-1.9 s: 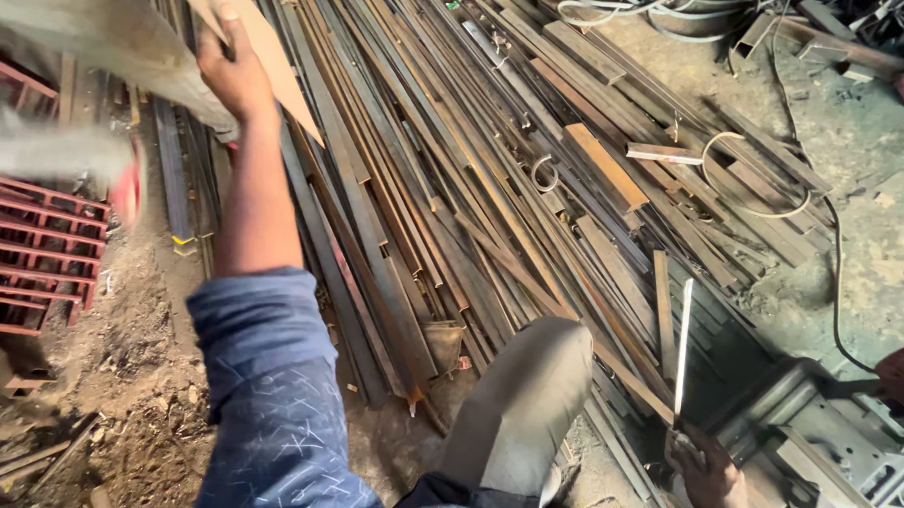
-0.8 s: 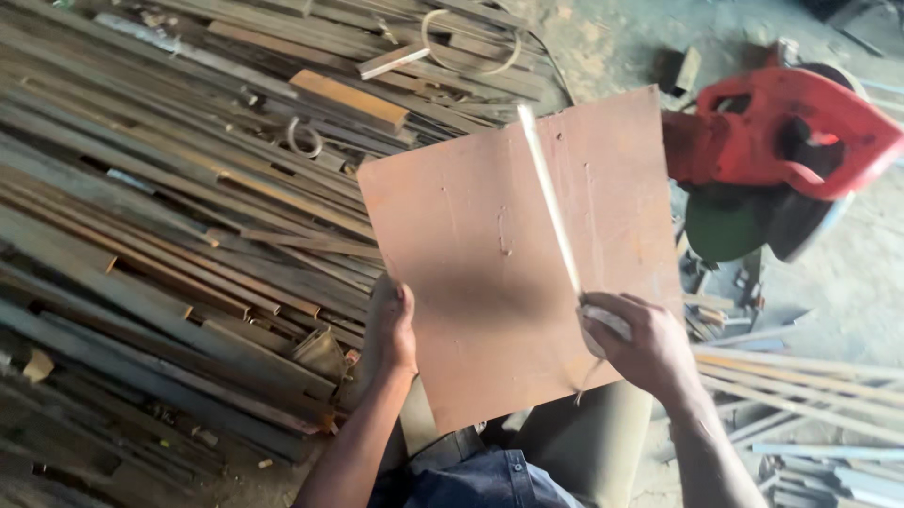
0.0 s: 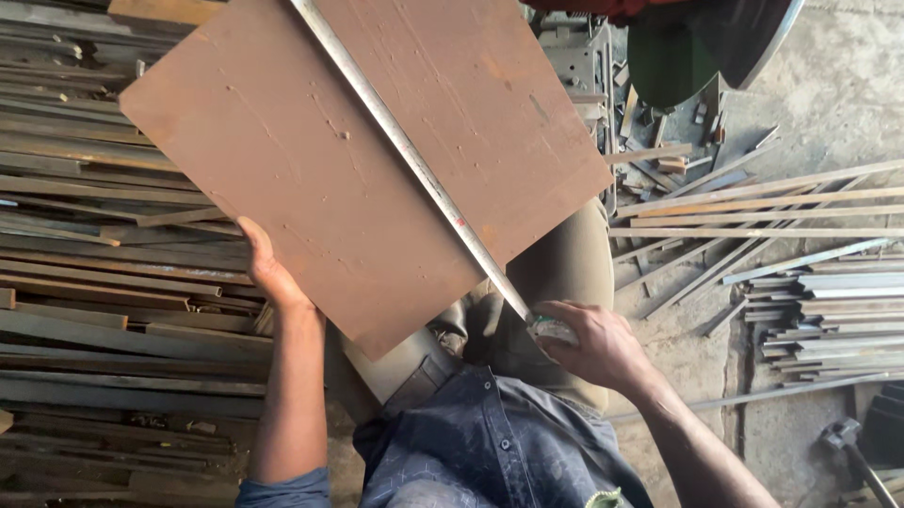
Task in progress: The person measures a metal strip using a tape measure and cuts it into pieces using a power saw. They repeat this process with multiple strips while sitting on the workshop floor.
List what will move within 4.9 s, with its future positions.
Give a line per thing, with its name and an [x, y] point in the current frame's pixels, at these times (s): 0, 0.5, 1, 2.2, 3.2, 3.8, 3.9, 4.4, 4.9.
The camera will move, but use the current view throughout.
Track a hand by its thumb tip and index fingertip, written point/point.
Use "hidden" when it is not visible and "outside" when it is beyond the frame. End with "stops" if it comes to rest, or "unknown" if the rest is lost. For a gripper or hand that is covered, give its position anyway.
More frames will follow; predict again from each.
square reddish-brown metal sheet: [367, 141] [390, 189] [414, 226] [382, 262] [425, 283] stops
green and white tape measure: [552, 330] [628, 277] [655, 189] [605, 193] [689, 272] [540, 325] [557, 333] [601, 402] [608, 407]
left hand: [241, 225]/[276, 190] [231, 243]/[286, 220] [251, 246]/[269, 233] [254, 270]/[274, 267] [303, 322]/[308, 335] [456, 189]/[467, 175] [449, 156]/[462, 152] [444, 97]/[432, 91] [422, 105]/[420, 103]
right hand: [541, 342]/[536, 308] [632, 294]/[607, 266] [665, 204]/[625, 189] [622, 203]/[584, 186] [676, 284]/[675, 255] [530, 331]/[517, 295] [545, 349]/[536, 302] [588, 412]/[579, 384] [597, 416]/[589, 395]

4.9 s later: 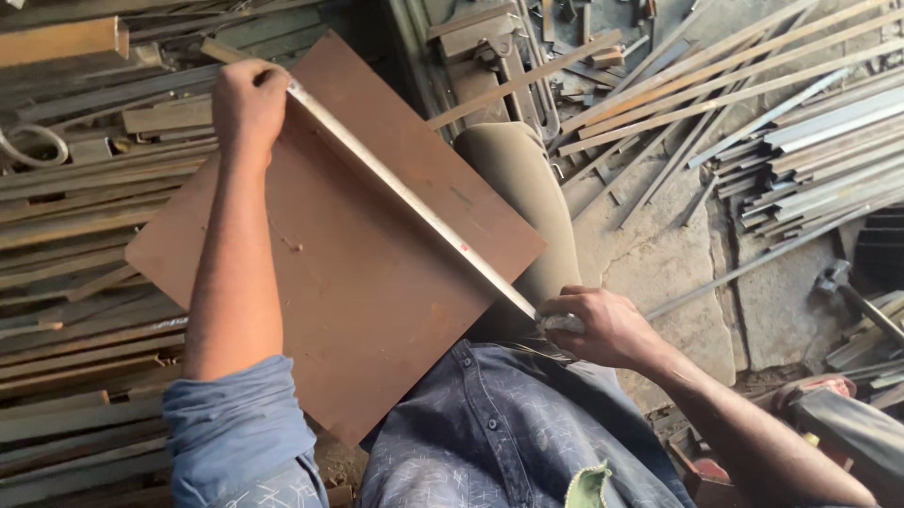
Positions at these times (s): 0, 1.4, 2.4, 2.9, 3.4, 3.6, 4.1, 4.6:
square reddish-brown metal sheet: [336, 243] [357, 256] [382, 24] outside outside stops
green and white tape measure: [561, 325] [565, 353] [543, 353] outside [620, 145] [596, 164] [483, 196] [423, 182]
left hand: [281, 74]/[281, 73] [232, 160]/[228, 160] outside unknown
right hand: [552, 336]/[542, 318] [533, 327]/[532, 325] [546, 306]/[529, 284] outside [646, 127]/[628, 128] [631, 143]/[615, 133] [504, 177]/[493, 143] [442, 174]/[437, 172]

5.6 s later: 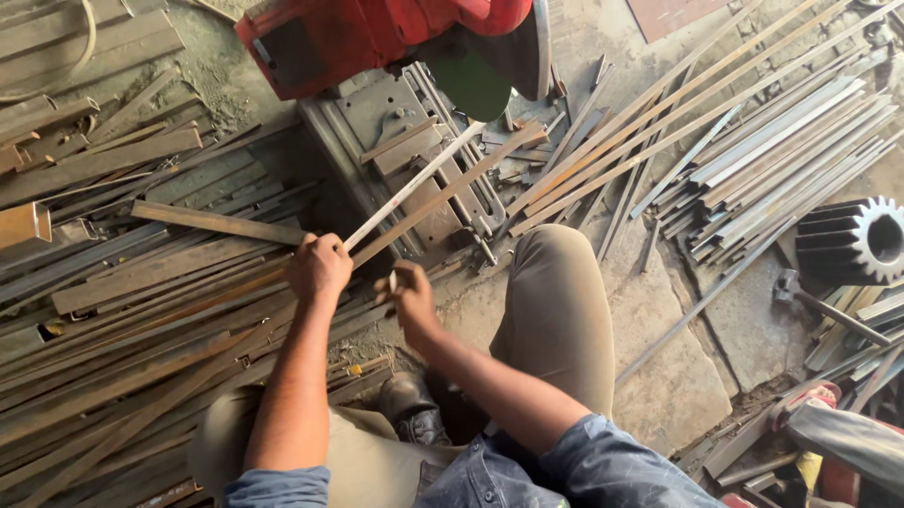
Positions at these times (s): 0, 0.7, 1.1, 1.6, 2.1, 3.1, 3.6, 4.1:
green and white tape measure: [322, 262] [342, 258] [340, 257] [298, 272] [297, 278] [305, 284] stops
long rusty flat metal strip: [299, 294] [315, 283] [313, 281] [302, 284] [293, 297] [294, 316] stops
small white chalk stick: [393, 282] [390, 301] [391, 300] [364, 270] [423, 244] [393, 246] stops
left hand: [337, 248]/[337, 251] [359, 242]/[355, 246] [365, 244]/[352, 246] [341, 263]/[319, 264] [332, 271]/[314, 274] [339, 278]/[318, 277] stops
right hand: [398, 288]/[395, 267] [392, 314]/[389, 293] [392, 310]/[389, 293] [372, 280]/[366, 272] [413, 244]/[404, 230] [394, 247]/[387, 241] stops

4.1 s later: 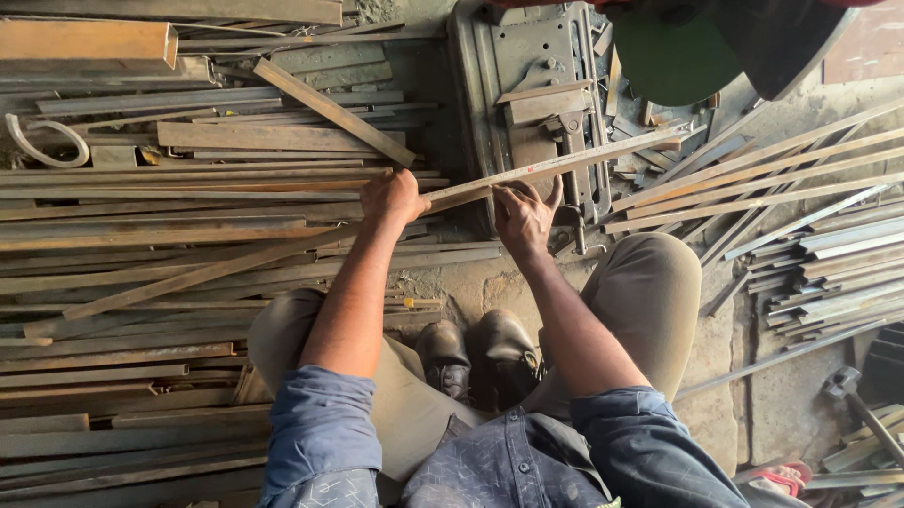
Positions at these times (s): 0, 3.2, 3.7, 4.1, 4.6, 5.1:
green and white tape measure: [393, 198] hidden hidden hidden [447, 130] [434, 174]
long rusty flat metal strip: [370, 226] hidden hidden hidden [454, 151] [395, 213]
small white chalk stick: [497, 192] outside outside outside outside [558, 188]
right hand: [498, 196]/[493, 187] outside outside outside outside [557, 193]/[552, 179]

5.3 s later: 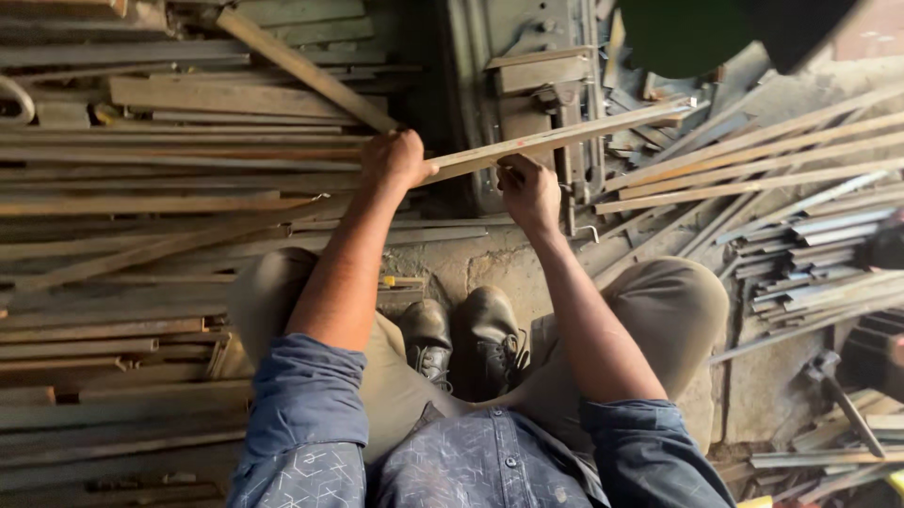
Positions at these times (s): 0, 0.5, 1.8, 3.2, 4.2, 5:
left hand: [436, 170]/[412, 157] [428, 169]/[407, 157] [432, 166]/[410, 155] [434, 168]/[408, 164] [435, 167]/[409, 160] [452, 158]/[427, 149]
right hand: [500, 171]/[500, 160] [485, 164]/[482, 153] [491, 159]/[486, 153] [494, 155]/[492, 153] [508, 156]/[504, 148] [519, 179]/[515, 162]

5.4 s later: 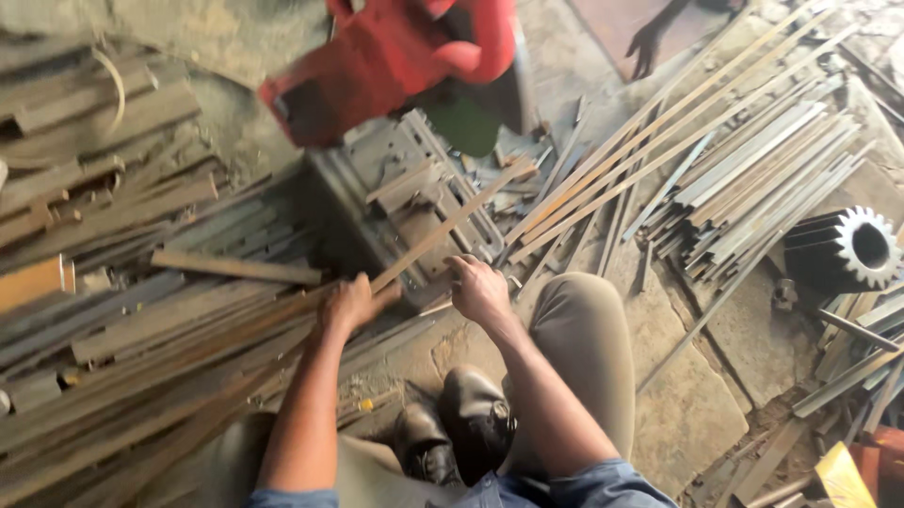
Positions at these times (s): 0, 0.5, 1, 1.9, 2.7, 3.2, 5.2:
green and white tape measure: [347, 302] [385, 374] stops
long rusty flat metal strip: [332, 322] [323, 318] [320, 257] [276, 260] [274, 251] [274, 248] [268, 310]
red chop saw: [403, 68] [403, 68] [360, 61] [372, 101] [372, 119] [372, 120] [331, 115]
left hand: [399, 293]/[367, 289] [342, 306]/[321, 324] [348, 255]/[335, 235] [295, 259]/[269, 253] [297, 255]/[274, 251] [295, 254]/[272, 249] [255, 333]/[245, 314]

